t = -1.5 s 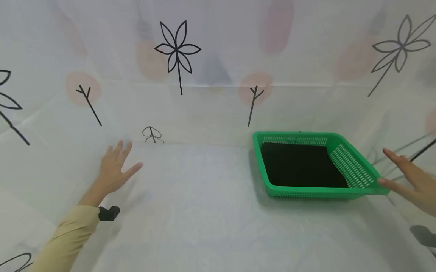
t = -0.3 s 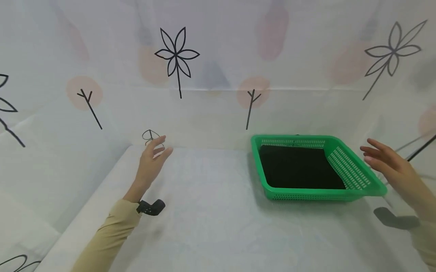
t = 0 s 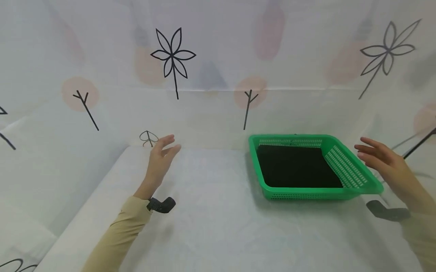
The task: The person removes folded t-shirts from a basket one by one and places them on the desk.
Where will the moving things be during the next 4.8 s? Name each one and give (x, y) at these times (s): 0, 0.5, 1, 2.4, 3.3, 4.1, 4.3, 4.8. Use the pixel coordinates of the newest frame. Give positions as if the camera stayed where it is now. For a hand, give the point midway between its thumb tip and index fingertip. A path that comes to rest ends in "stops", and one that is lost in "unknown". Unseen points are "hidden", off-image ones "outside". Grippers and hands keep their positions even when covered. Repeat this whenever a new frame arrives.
left hand: (183, 141) (206, 138) (228, 140) (276, 146) (283, 149) (285, 152) stops
right hand: (368, 147) (363, 144) (357, 145) (345, 154) (337, 159) (338, 164) stops

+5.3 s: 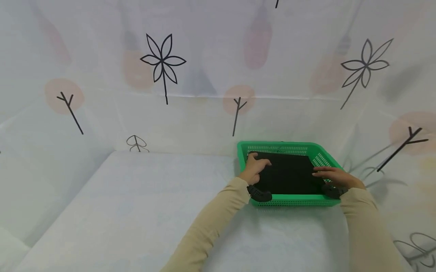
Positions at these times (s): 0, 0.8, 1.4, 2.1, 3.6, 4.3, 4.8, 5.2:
folded black t-shirt: (284, 175) (284, 175) (286, 175) (289, 174) (291, 171) (294, 169) (295, 167) (295, 164)
left hand: (271, 157) (276, 160) (277, 164) (277, 163) (277, 157) (277, 154) (276, 152) (273, 148)
right hand: (322, 172) (319, 174) (318, 175) (319, 172) (321, 165) (325, 161) (327, 158) (329, 152)

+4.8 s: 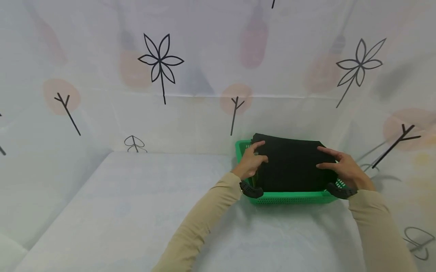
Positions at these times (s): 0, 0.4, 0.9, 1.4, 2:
folded black t-shirt: (292, 165) (293, 162) (292, 157) (297, 159) (292, 153)
left hand: (273, 150) (271, 147) (269, 143) (272, 144) (265, 138)
right hand: (324, 156) (326, 150) (325, 144) (331, 143) (327, 136)

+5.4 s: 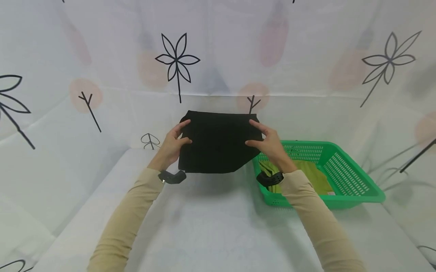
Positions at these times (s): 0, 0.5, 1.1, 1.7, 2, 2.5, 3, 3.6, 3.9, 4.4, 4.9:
folded black t-shirt: (219, 142) (215, 152) (209, 163) (203, 172) (203, 175) stops
left hand: (197, 131) (194, 140) (188, 152) (184, 160) (185, 162) (187, 163) (186, 166) (185, 169) stops
right hand: (254, 131) (249, 141) (241, 152) (233, 162) (232, 166) (235, 168) (236, 172) (237, 173) (238, 171) (234, 170) (233, 172)

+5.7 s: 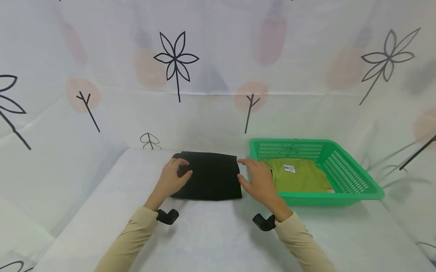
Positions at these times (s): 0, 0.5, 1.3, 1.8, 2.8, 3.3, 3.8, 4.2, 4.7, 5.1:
left hand: (195, 169) (206, 162) (237, 157) (256, 156) (283, 154) (288, 154) (290, 157) (291, 158) (288, 158) (288, 162)
right hand: (245, 168) (264, 164) (306, 155) (333, 148) (335, 148) (335, 152) (336, 156) (332, 157) (328, 164) (325, 168)

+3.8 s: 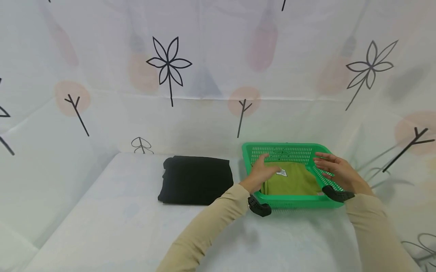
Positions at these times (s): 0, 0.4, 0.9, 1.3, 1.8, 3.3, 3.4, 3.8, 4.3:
left hand: (282, 160) (282, 161) (279, 161) (279, 166) (278, 169) (281, 173) stops
right hand: (325, 159) (321, 160) (317, 167) (314, 171) (315, 172) (316, 177) stops

